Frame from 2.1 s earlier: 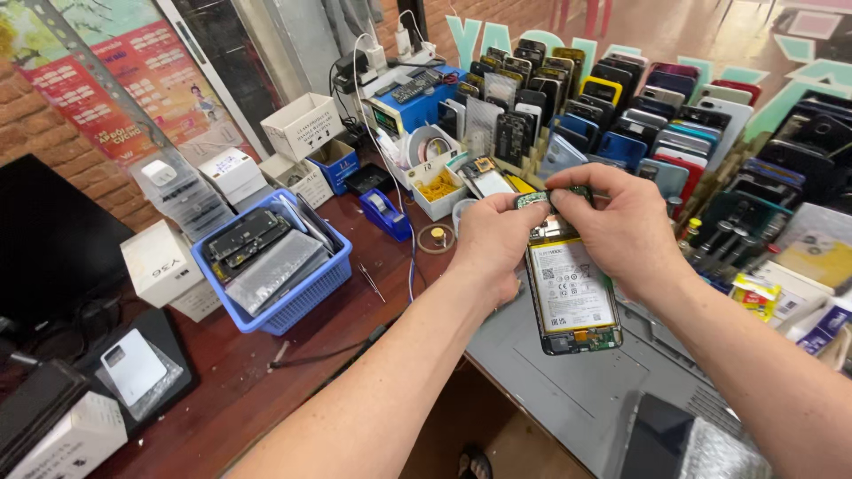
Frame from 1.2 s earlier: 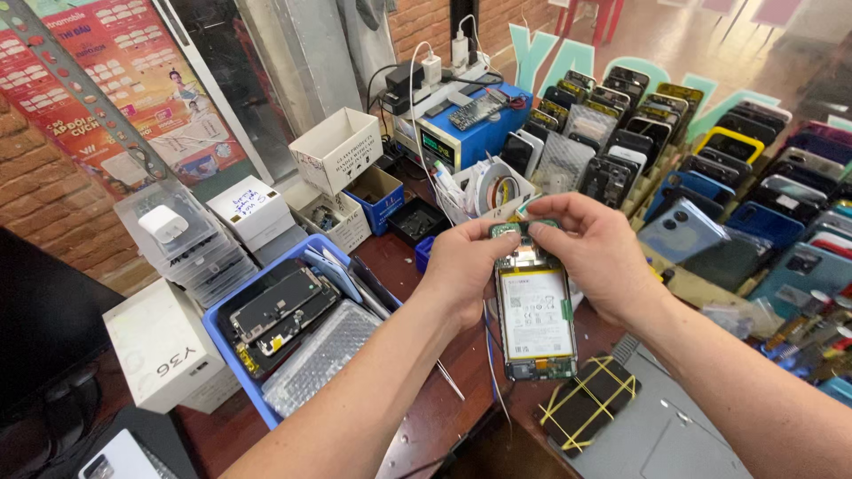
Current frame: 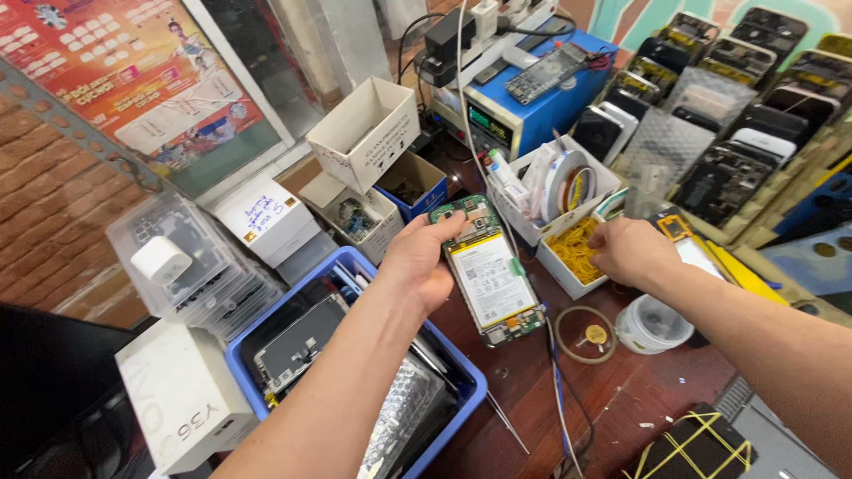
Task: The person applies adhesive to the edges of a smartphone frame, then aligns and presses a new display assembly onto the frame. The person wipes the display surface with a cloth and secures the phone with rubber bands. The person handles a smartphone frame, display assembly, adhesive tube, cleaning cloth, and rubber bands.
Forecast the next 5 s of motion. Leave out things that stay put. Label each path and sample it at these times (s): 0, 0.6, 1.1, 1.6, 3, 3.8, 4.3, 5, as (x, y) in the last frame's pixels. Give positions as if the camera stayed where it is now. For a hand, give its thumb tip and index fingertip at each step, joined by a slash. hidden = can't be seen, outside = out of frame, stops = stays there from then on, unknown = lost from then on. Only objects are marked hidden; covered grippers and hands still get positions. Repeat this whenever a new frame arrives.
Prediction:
smartphone with exposed battery and black screen: (487, 271) (487, 270) (511, 277) (515, 278) (502, 273) (512, 282) (523, 267) (514, 251)
left hand: (457, 212)/(456, 208) (460, 207)/(475, 207) (471, 211)/(482, 214) (474, 210)/(486, 213) (475, 220)/(473, 213) (487, 216)/(490, 221) (511, 191)/(509, 187) (475, 168)/(491, 171)
right hand: (600, 259)/(594, 244) (582, 258)/(590, 253) (593, 251)/(598, 257) (600, 228)/(602, 224) (590, 248)/(590, 247) (597, 254)/(596, 252) (522, 163)/(514, 167) (513, 182)/(518, 176)

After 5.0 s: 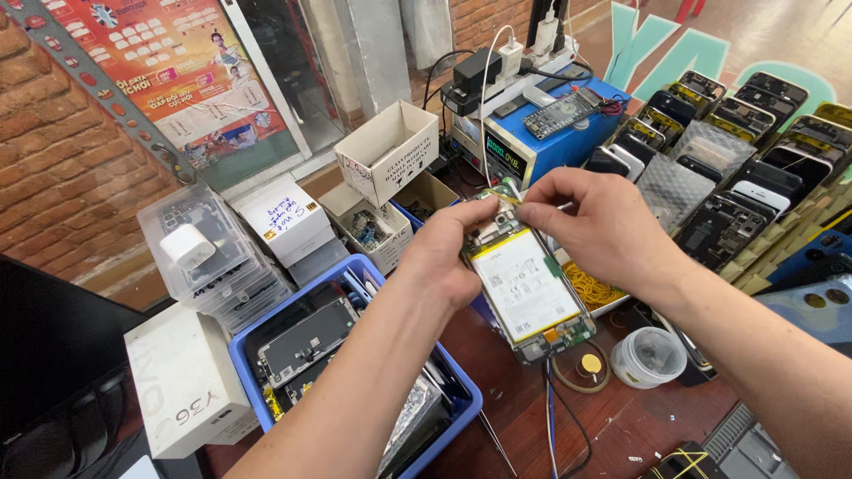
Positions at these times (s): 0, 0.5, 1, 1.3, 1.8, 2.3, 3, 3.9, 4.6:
smartphone with exposed battery and black screen: (522, 277) (489, 240) (499, 242) (497, 240) (495, 240) (488, 282) (481, 277) (511, 266) (620, 309)
yellow rubber band: (513, 204) (521, 224) (506, 232) (505, 219) (496, 225) (470, 282) (468, 280) (497, 271) (602, 307)
yellow rubber band: hidden hidden hidden hidden hidden hidden hidden (602, 254) (667, 218)
left hand: (492, 196)/(507, 201) (434, 178)/(440, 187) (438, 184)/(449, 191) (435, 193)/(448, 195) (426, 209)/(436, 210) (505, 248)/(513, 245) (474, 236)/(485, 236) (504, 214)/(518, 215) (644, 248)/(643, 248)
right hand: (529, 212)/(532, 208) (567, 272)/(581, 275) (572, 276)/(569, 276) (577, 253)/(570, 257) (567, 237)/(554, 227) (562, 213)/(548, 206) (590, 311)/(596, 307) (611, 265)/(609, 253) (687, 221)/(679, 227)

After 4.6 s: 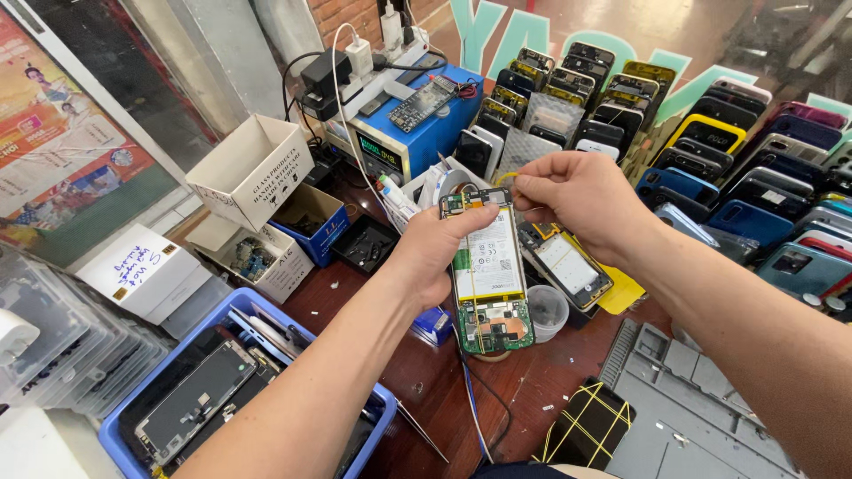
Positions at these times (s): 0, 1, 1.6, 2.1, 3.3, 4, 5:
smartphone with exposed battery and black screen: (485, 270) (455, 238) (428, 231) (440, 245) (467, 236) (498, 211) (481, 213)
yellow rubber band: (470, 273) (443, 249) (420, 243) (434, 256) (479, 242) (483, 216) (466, 215)
yellow rubber band: (505, 180) (454, 188) (441, 221) (447, 233) (456, 229) (511, 208) (493, 211)
left hand: (489, 211)/(492, 211) (422, 176)/(437, 179) (382, 187)/(396, 187) (396, 211)/(413, 208) (438, 255)/(439, 248) (453, 207)/(473, 223) (444, 204)/(463, 224)
right hand: (520, 179)/(516, 186) (484, 211)/(480, 219) (493, 257)/(491, 259) (499, 256)/(500, 256) (508, 203)/(491, 204) (530, 187)/(479, 199) (510, 202)/(493, 207)

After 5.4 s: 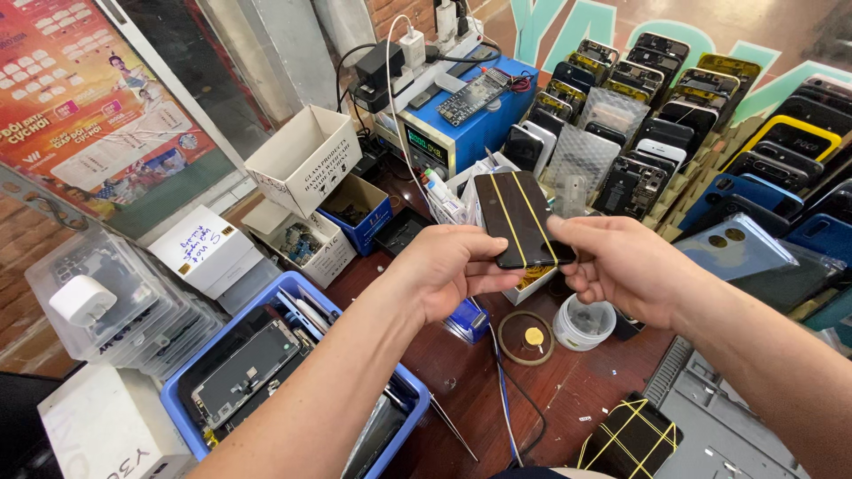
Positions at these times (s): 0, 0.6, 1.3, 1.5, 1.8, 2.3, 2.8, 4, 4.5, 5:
smartphone with exposed battery and black screen: (519, 220) (517, 218) (518, 258) (539, 266) (631, 318) (783, 411) outside (800, 351) (810, 354) outside
yellow rubber band: (506, 220) (504, 219) (504, 262) (524, 269) (612, 316) (756, 404) outside (777, 345) (790, 349) (830, 370)
yellow rubber band: (534, 217) (529, 217) (531, 254) (554, 263) (652, 320) (812, 418) outside (825, 355) (836, 361) outside
left hand: (502, 241)/(505, 241) (498, 243)/(504, 241) (478, 212)/(491, 214) (514, 227)/(526, 233) (630, 315)/(639, 293) (781, 407)/(793, 378) outside (801, 334)/(821, 317) (816, 338)/(833, 327) outside
right hand: (560, 222)/(545, 243) (551, 234)/(543, 250) (537, 275)/(528, 280) (561, 284)/(552, 291) (658, 345)/(638, 344) (824, 456)/(800, 427) outside outside outside unknown

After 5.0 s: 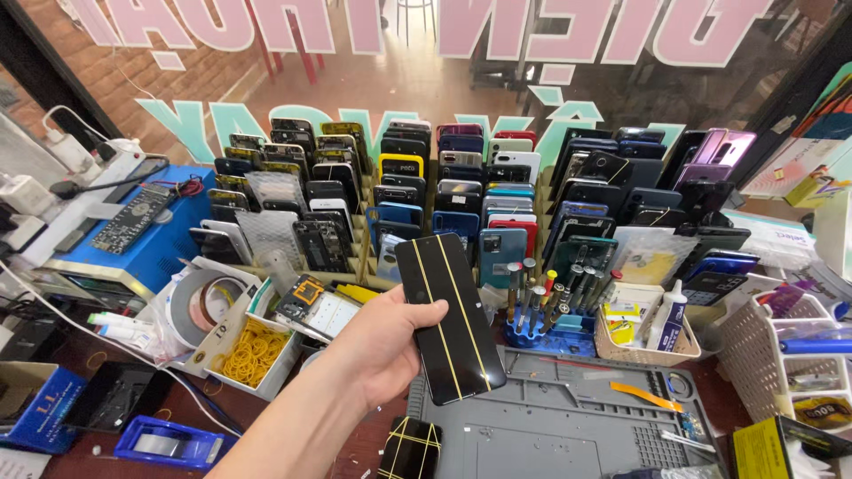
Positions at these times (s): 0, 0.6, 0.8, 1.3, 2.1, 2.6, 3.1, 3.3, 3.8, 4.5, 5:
smartphone with exposed battery and black screen: (450, 317) (450, 297) (446, 284) (436, 328) (457, 315) (498, 322) (503, 324) (489, 332) (466, 345) (494, 367) (493, 371)
yellow rubber band: (437, 319) (437, 300) (433, 285) (428, 329) (446, 317) (487, 322) (491, 325) (478, 333) (453, 348) (478, 368) (477, 372)
yellow rubber band: (463, 313) (464, 295) (459, 283) (448, 326) (469, 313) (510, 320) (516, 323) (502, 331) (480, 344) (515, 368) (512, 371)
left hand: (441, 302)/(453, 287) (443, 283)/(450, 264) (443, 272)/(455, 255) (424, 318)/(437, 307) (442, 309)/(448, 305) (481, 325)/(488, 315) (488, 327)/(495, 318) (474, 334)/(480, 327) (444, 341)/(454, 327) (473, 294)/(486, 263) (466, 300)/(473, 272)
right hand: (768, 103)/(690, 131) outside/(710, 45) (579, 158)/(531, 210) (484, 285)/(431, 310) (480, 297)/(458, 305) (522, 306)/(502, 309) (527, 309)/(505, 313) (513, 319)/(492, 324) (487, 335)/(466, 333) (522, 288)/(502, 257) (516, 293)/(498, 271)

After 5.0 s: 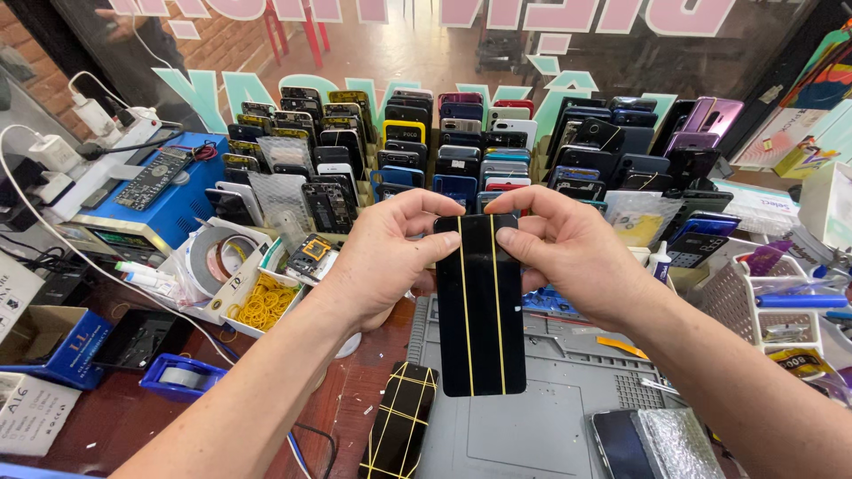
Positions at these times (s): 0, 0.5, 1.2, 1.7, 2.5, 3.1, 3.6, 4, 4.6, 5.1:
smartphone with exposed battery and black screen: (481, 303) (479, 313) (516, 325) (513, 312) (559, 288) (561, 238) (561, 238) (491, 237) (467, 259) (600, 324)
yellow rubber band: (466, 305) (463, 318) (502, 324) (500, 313) (543, 288) (517, 268) (497, 253) (481, 240) (457, 261) (585, 321)
yellow rubber band: (498, 303) (491, 308) (530, 324) (527, 312) (576, 287) (546, 264) (524, 247) (507, 232) (483, 256) (621, 324)
yellow rubber band: hidden hidden hidden hidden (548, 267) (608, 191) (592, 204) (509, 212) (473, 258) (585, 307)
left hand: (457, 239)/(465, 215) (407, 252)/(409, 236) (277, 305)/(279, 300) (274, 302)/(270, 302) (518, 210)/(531, 232) (565, 261)/(561, 189) (579, 255)/(586, 205) (477, 166)/(508, 182) (439, 206)/(473, 218) (289, 272)/(279, 267)
right hand: (503, 233)/(488, 216) (470, 290)/(451, 276) (513, 293)/(500, 297) (509, 286)/(500, 275) (563, 260)/(547, 273) (637, 197)/(621, 193) (613, 202)/(593, 198) (528, 268)/(533, 267) (551, 287)/(522, 302) (627, 348)/(602, 342)

